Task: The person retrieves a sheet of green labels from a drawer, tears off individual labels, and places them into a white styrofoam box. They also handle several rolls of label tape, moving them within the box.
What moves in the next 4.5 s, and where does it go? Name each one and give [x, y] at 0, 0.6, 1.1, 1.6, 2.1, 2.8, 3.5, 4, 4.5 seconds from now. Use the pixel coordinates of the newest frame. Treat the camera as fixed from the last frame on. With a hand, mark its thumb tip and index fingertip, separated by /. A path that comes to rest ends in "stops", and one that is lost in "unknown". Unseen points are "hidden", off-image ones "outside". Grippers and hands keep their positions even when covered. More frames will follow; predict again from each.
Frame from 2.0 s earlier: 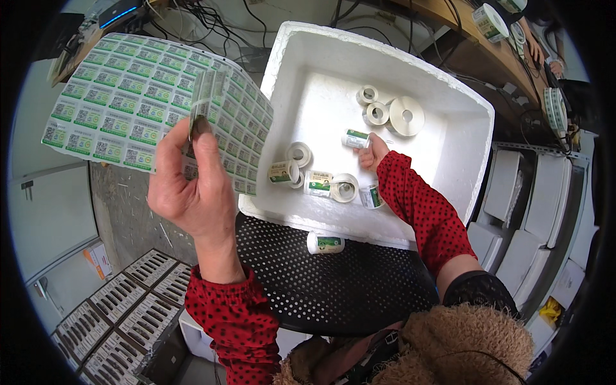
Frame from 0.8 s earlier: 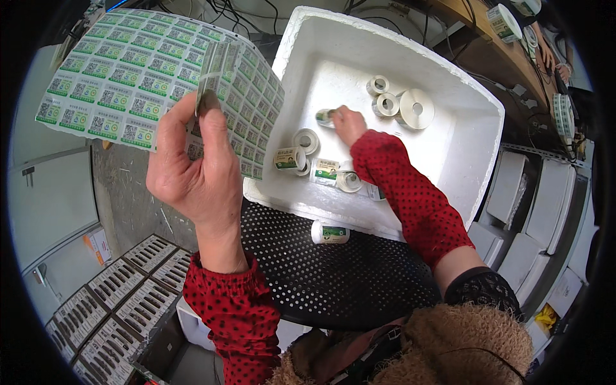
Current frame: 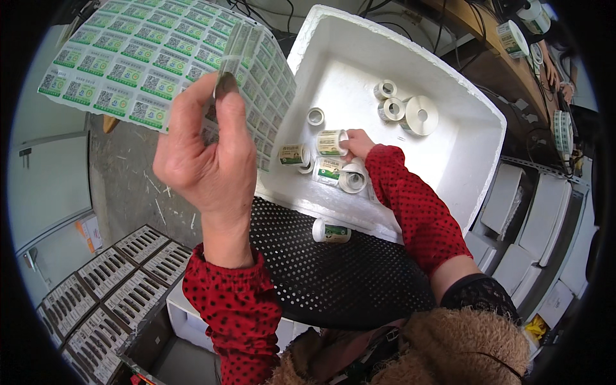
sheets of green QR labels: [169, 72] [180, 64] [186, 61] [187, 58] [188, 55] [181, 63] stops
thick label roll: [331, 143] [364, 132] [371, 129] [380, 127] [373, 109] [361, 88] stops
small green label roll: [294, 155] [294, 155] [294, 155] [294, 155] [294, 155] [314, 134] [345, 137] [350, 137] [351, 135]
right hand: [340, 143]/[337, 142] [361, 135]/[351, 137] [366, 134]/[354, 136] [370, 134]/[358, 130] [367, 113]/[363, 117] [312, 134]/[326, 130] [348, 140]/[340, 141] [352, 141]/[347, 139] [352, 136]/[350, 133]

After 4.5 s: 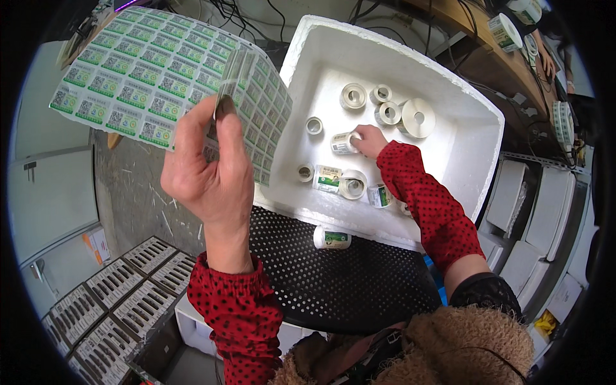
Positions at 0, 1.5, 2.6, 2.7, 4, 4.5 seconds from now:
sheets of green QR labels: [173, 87] [172, 101] [170, 94] [170, 93] [175, 87] [178, 90]
small green label roll: [345, 143] [294, 173] stops
small green label roll: [305, 173] [300, 170] [333, 143] [336, 142] [338, 134] [330, 127]
right hand: [351, 143]/[349, 140] [314, 166]/[316, 160] [344, 144]/[337, 149] [345, 143]/[338, 148] [350, 137]/[347, 149] [336, 124]/[343, 125]

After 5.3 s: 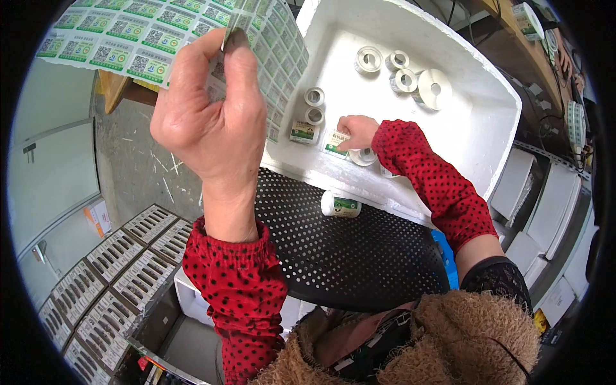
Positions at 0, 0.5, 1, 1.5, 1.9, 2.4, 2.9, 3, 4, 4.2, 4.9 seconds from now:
sheets of green QR labels: [181, 37] [181, 34] [183, 35] [184, 35] [184, 34] [191, 63] [169, 51] [164, 50] [184, 28] stops
green and white label roll: [341, 204] [341, 204] [341, 204] [341, 204] [341, 204] [341, 204] [338, 203] [341, 213] [371, 143] [364, 113] [342, 106]
right hand: [342, 149]/[343, 130] [343, 130]/[347, 111] [338, 134]/[338, 111] [331, 125]/[333, 110] [337, 119]/[338, 117] [341, 125]/[339, 115] [341, 212]/[329, 209] [344, 218]/[329, 206] [367, 159]/[355, 122] [354, 125]/[361, 100] [367, 154]/[367, 135]

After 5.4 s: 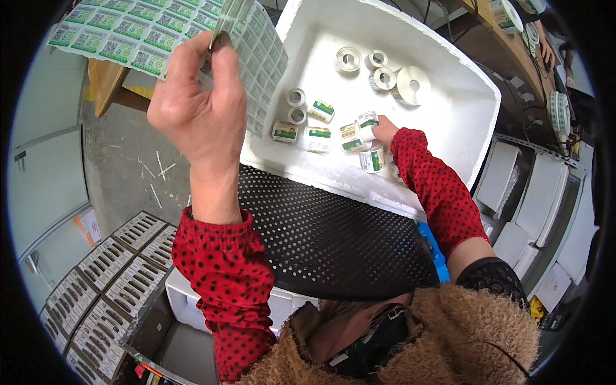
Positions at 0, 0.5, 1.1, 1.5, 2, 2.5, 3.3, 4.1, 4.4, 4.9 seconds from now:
sheets of green QR labels: [173, 35] [173, 35] [179, 36] [185, 28] [195, 34] [197, 37] [206, 33] stops
thick label roll with loose end: [354, 137] [355, 134] [341, 109] [340, 110] [348, 131] [353, 133] stops
medium green label roll: [372, 161] [372, 161] [372, 161] [372, 161] [372, 161] [372, 160] [385, 154] [362, 158] stops
right hand: [367, 130]/[357, 123] [369, 128]/[359, 122] [339, 126]/[355, 97] [333, 125]/[356, 95] [354, 145]/[357, 128] [387, 168]/[377, 149] [395, 163]/[379, 140] [386, 148]/[379, 136] [407, 154]/[412, 147] [386, 155]/[397, 141]

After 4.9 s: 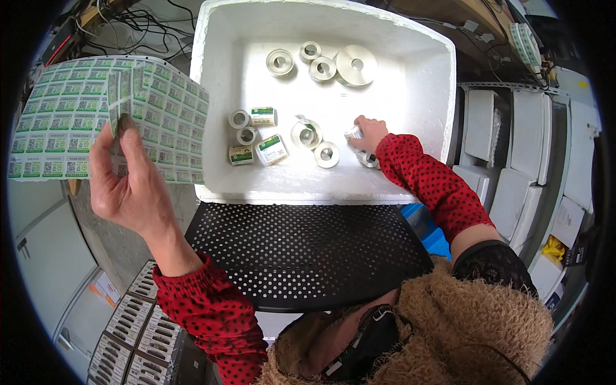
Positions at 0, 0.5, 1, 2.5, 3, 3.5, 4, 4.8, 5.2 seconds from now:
small green label roll: [355, 133] [351, 119] [355, 117] [356, 134] stops
small green label roll: hidden hidden hidden [377, 142] [377, 136] [377, 134] [377, 134] [381, 122] [380, 122]
right hand: [350, 143]/[358, 125] [350, 135]/[358, 115] [351, 136]/[359, 116] [390, 147]/[387, 134] [374, 148]/[382, 128] [376, 147]/[381, 127] [379, 145]/[380, 126] [389, 115]/[379, 123] [388, 115]/[377, 124]

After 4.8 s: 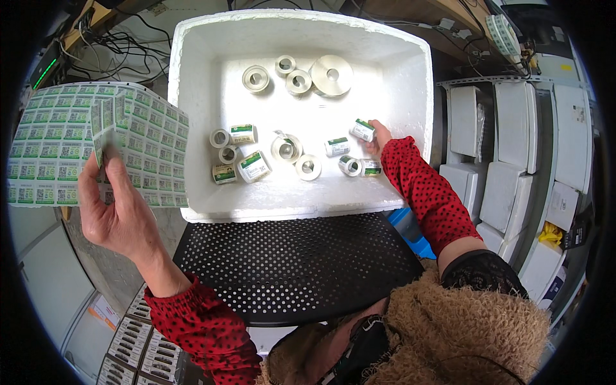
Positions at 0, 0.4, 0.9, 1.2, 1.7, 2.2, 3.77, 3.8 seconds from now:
small green label roll: [363, 130] [361, 130] [318, 138] stops
small green label roll: [349, 167] [349, 167] [349, 167] [349, 167] [354, 157] [353, 156] [350, 145] [349, 144]
right hand: [370, 122]/[361, 130] [368, 122]/[358, 132] [316, 131]/[327, 130] [347, 147]/[348, 140] [365, 152]/[359, 148] [361, 153]/[352, 147] [363, 147]/[355, 147] [362, 147]/[355, 147]

